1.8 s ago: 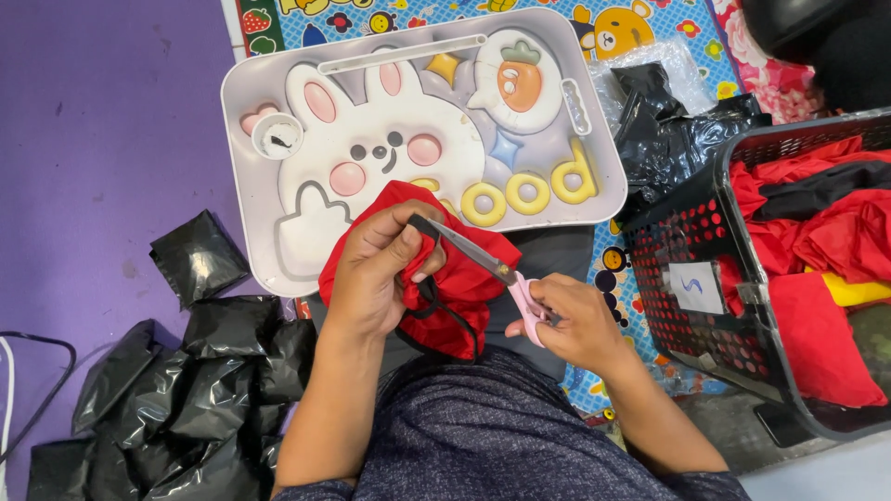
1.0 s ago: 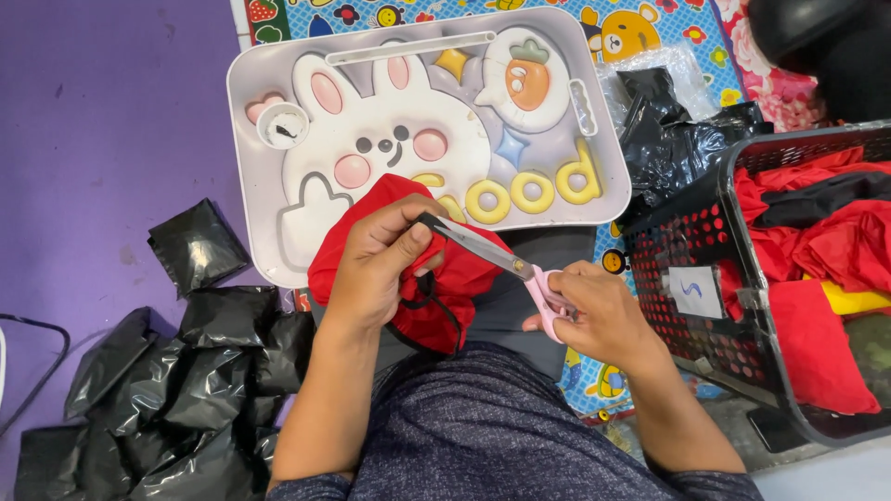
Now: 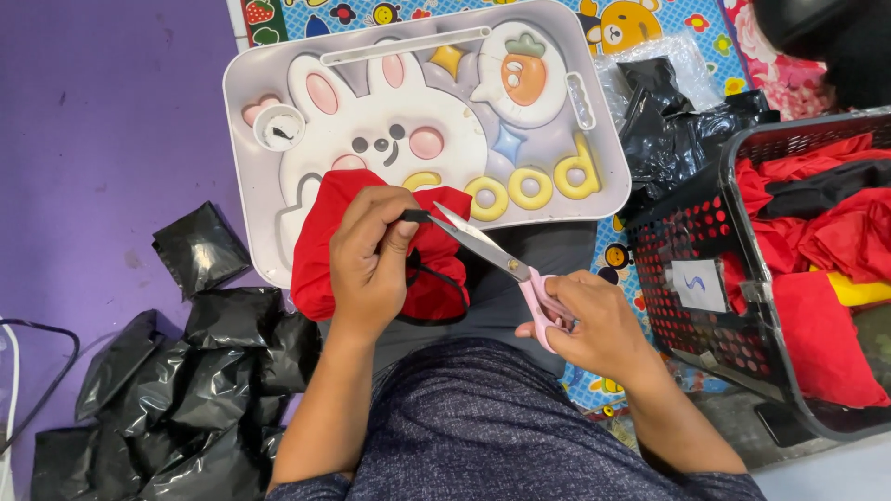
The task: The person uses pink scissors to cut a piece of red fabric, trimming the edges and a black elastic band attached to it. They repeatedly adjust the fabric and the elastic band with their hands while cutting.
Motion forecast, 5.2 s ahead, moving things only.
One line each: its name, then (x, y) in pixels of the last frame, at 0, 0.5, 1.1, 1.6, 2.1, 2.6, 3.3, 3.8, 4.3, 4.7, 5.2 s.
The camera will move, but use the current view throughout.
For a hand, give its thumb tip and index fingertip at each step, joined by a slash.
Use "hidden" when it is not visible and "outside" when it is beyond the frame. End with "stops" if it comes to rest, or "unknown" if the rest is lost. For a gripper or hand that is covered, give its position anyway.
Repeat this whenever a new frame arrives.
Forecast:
pink-handled scissors: (514, 266) (476, 277) (490, 265) (489, 271) (490, 273) (492, 270) (487, 268) (502, 264) (505, 256) (526, 250) (508, 253)
red fabric with black elastic band: (404, 248) (375, 238) (422, 262) (443, 277) (444, 280) (441, 276) (438, 274) (447, 280) (451, 284) stops
left hand: (412, 213)/(430, 215) (401, 213)/(416, 211) (385, 210)/(406, 222) (403, 221)/(416, 223) (406, 227)/(419, 230) (404, 223)/(418, 229) (401, 222)/(422, 219) (405, 218)/(423, 225) (418, 229)/(433, 233) (417, 218)/(433, 235) (426, 226)/(442, 232)
right hand: (542, 319)/(542, 303) (482, 360)/(490, 336) (487, 340)/(503, 311) (496, 341)/(521, 317) (500, 336)/(522, 315) (504, 335)/(524, 313) (499, 326)/(520, 313) (505, 332)/(526, 303) (531, 305)/(542, 292) (531, 309)/(547, 286) (534, 301)/(537, 286)

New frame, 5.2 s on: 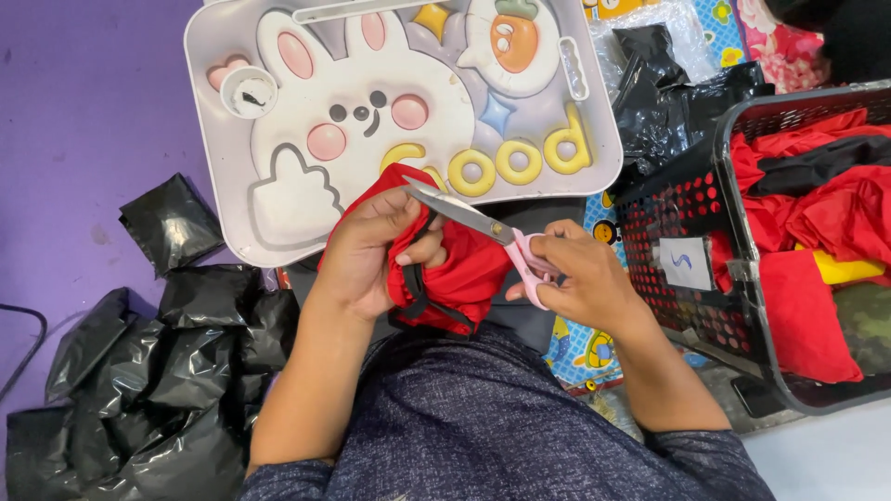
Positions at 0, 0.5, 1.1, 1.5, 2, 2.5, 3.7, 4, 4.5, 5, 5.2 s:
pink-handled scissors: hidden hidden hidden hidden hidden hidden (557, 269) (572, 258) (669, 222) hidden (860, 144)
red fabric with black elastic band: (445, 257) (423, 260) (410, 256) (414, 254) (419, 253) (420, 253) (429, 253) (436, 259) (440, 242) (379, 199) (340, 127)
left hand: (413, 200)/(430, 207) (421, 208)/(443, 215) (417, 209)/(440, 214) (423, 217)/(443, 216) (418, 197)/(443, 211) (421, 199)/(448, 213) (397, 180)/(415, 187) (407, 190)/(426, 183) (405, 185)/(417, 178) (285, 70)/(284, 63) outside
right hand: (524, 278)/(527, 263) (558, 286)/(561, 272) (580, 273)/(585, 269) (584, 256)/(581, 253) (580, 272)/(588, 263) (574, 273)/(574, 264) (507, 308)/(530, 280) (499, 296)/(518, 281) (512, 284)/(523, 267) (588, 233)/(595, 212) (602, 213)/(618, 202)

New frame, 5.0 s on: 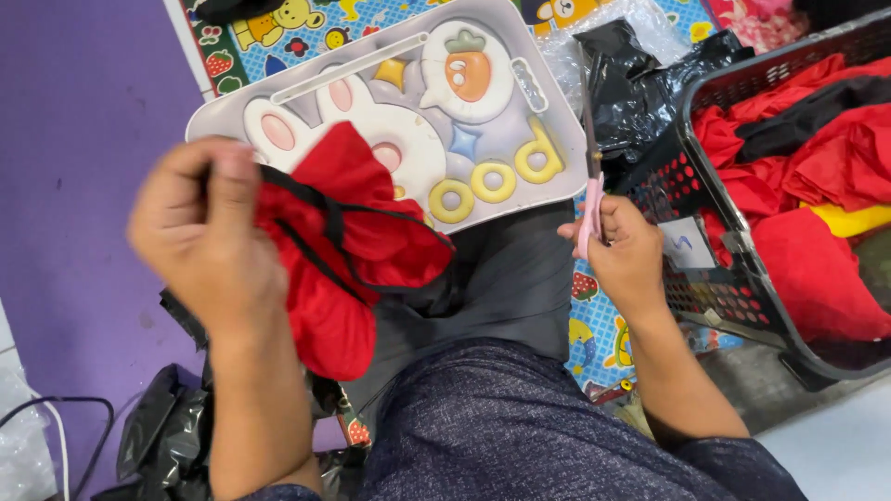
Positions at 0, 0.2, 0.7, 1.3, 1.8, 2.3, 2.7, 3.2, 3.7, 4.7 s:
pink-handled scissors: (594, 164) (663, 145) (591, 265) (575, 251) stops
red fabric with black elastic band: (341, 244) (289, 191) (337, 159) (319, 169) (368, 184) (380, 203) (383, 210) (379, 220) (386, 224) (395, 214)
left hand: (239, 155)/(237, 149) (153, 105)/(133, 99) (385, 191)/(371, 194) (362, 213)/(357, 213) (355, 232)/(366, 248) (332, 255)/(344, 280) (331, 255)/(349, 282) (411, 252)/(421, 268) (411, 266)/(419, 282) (419, 260)/(418, 270)
right hand: (579, 236)/(582, 214) (599, 212)/(612, 199) (579, 302)/(584, 299) (597, 248)/(599, 252) (408, 223)/(412, 228) (461, 219)/(475, 226) (462, 223)/(465, 238) (441, 244)/(448, 259) (444, 258)/(457, 271) (444, 262)/(453, 258)

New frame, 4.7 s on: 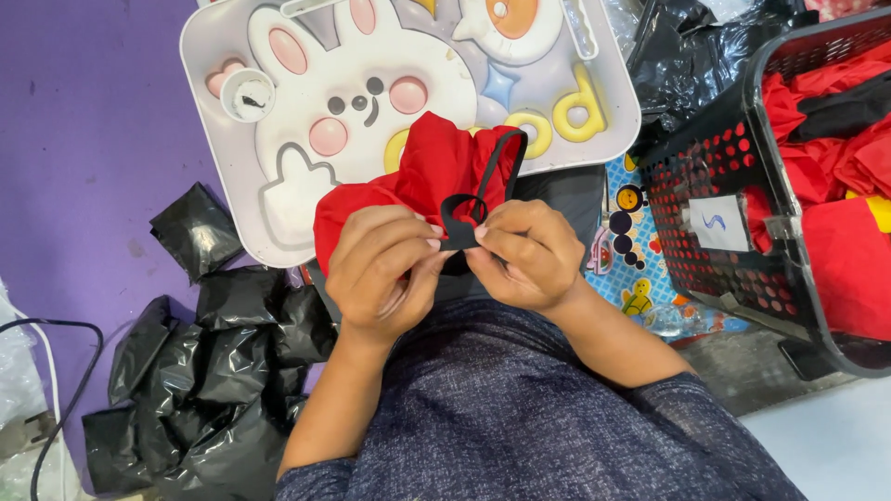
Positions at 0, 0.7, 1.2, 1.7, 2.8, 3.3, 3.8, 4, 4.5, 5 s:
pink-handled scissors: (603, 230) (603, 230) (603, 230) (603, 230) (603, 230) (603, 230) (599, 234) (601, 237) (584, 183) (470, 210)
red fabric with black elastic band: (418, 181) (428, 172) (429, 175) (430, 177) (444, 186) (442, 214) (443, 223) (452, 233) (456, 233) (461, 256)
left hand: (444, 235)/(442, 246) (446, 222)/(434, 212) (443, 225)/(433, 225) (437, 220)/(418, 195) (439, 209)/(431, 208) (388, 189)/(376, 183) (377, 184)/(372, 181) (381, 185)/(375, 180) (393, 188)/(393, 184) (402, 193)/(404, 189)
right hand: (468, 238)/(478, 234) (460, 220)/(458, 214) (448, 225)/(448, 217) (455, 213)/(456, 212) (515, 204)/(504, 215) (591, 266)/(599, 266) (591, 268)/(607, 258) (591, 257)/(593, 265) (559, 258)/(577, 225) (528, 277)/(521, 232)

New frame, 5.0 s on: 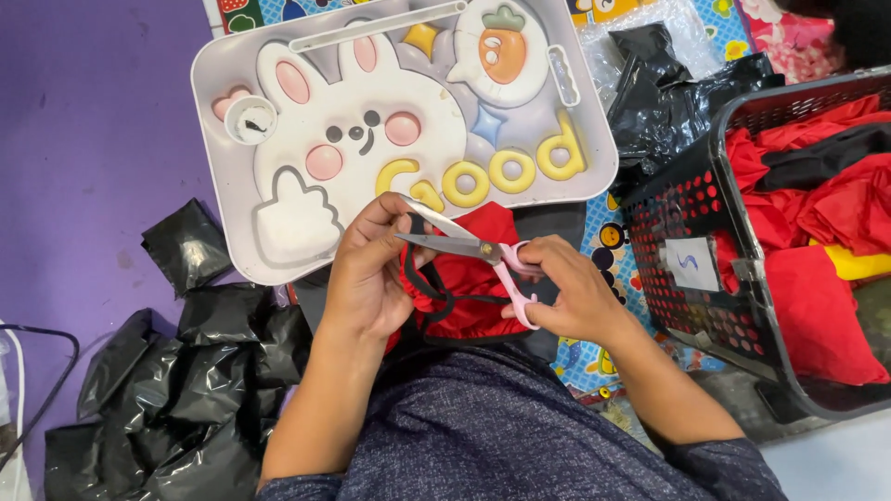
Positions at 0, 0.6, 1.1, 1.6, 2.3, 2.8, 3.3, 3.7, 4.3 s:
pink-handled scissors: (489, 250) (487, 256) (502, 255) (496, 260) (502, 252) (488, 255) (665, 202) (595, 271) (592, 272)
red fabric with black elastic band: (457, 281) (457, 284) (451, 281) (453, 288) (455, 287) (455, 287) (421, 242) (359, 141) (409, 183)
left hand: (403, 218)/(405, 214) (410, 233)/(407, 223) (410, 231)/(409, 226) (422, 243)/(420, 236) (423, 241)/(423, 233) (422, 247)/(421, 235) (332, 174)/(342, 165) (339, 129)/(338, 119) (376, 167)/(385, 169)
right hand: (520, 304)/(514, 260) (518, 290)/(520, 260) (537, 304)/(535, 264) (537, 299)/(526, 265) (544, 306)/(535, 264) (538, 295)/(526, 267) (614, 249)/(630, 236) (582, 294)/(593, 293) (595, 302)/(592, 304)

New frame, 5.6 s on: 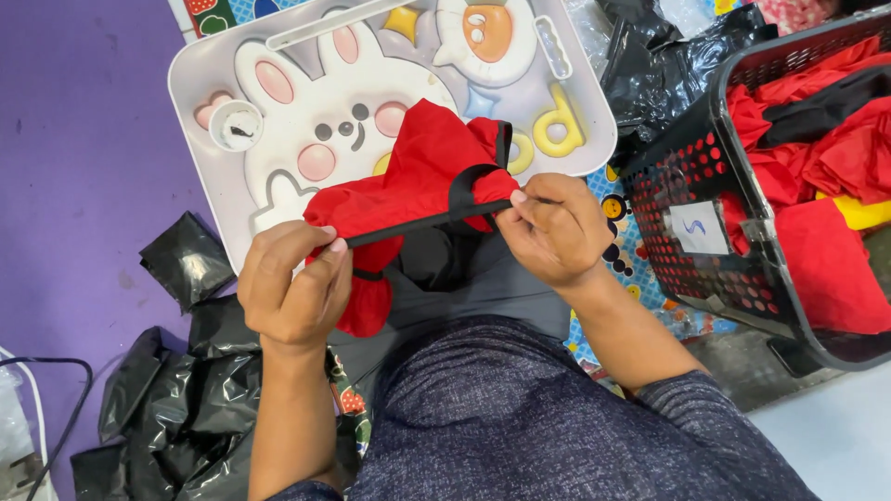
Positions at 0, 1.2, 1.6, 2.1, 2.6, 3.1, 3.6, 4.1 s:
red fabric with black elastic band: (415, 188) (410, 169) (407, 173) (403, 174) (407, 176) (404, 177) (415, 180) (334, 170)
left hand: (329, 221)/(339, 255) (454, 237)/(408, 185) (455, 245)/(417, 192) (451, 243)/(416, 197) (447, 245)/(412, 191) (441, 241)/(409, 184) (412, 215)/(373, 196) (225, 229)/(204, 218)
right hand: (522, 182)/(516, 199) (464, 243)/(443, 223) (450, 220)/(449, 217) (454, 209)/(457, 218) (447, 224)/(450, 217) (442, 227)/(438, 226) (436, 228)/(442, 228) (518, 209)/(525, 212)

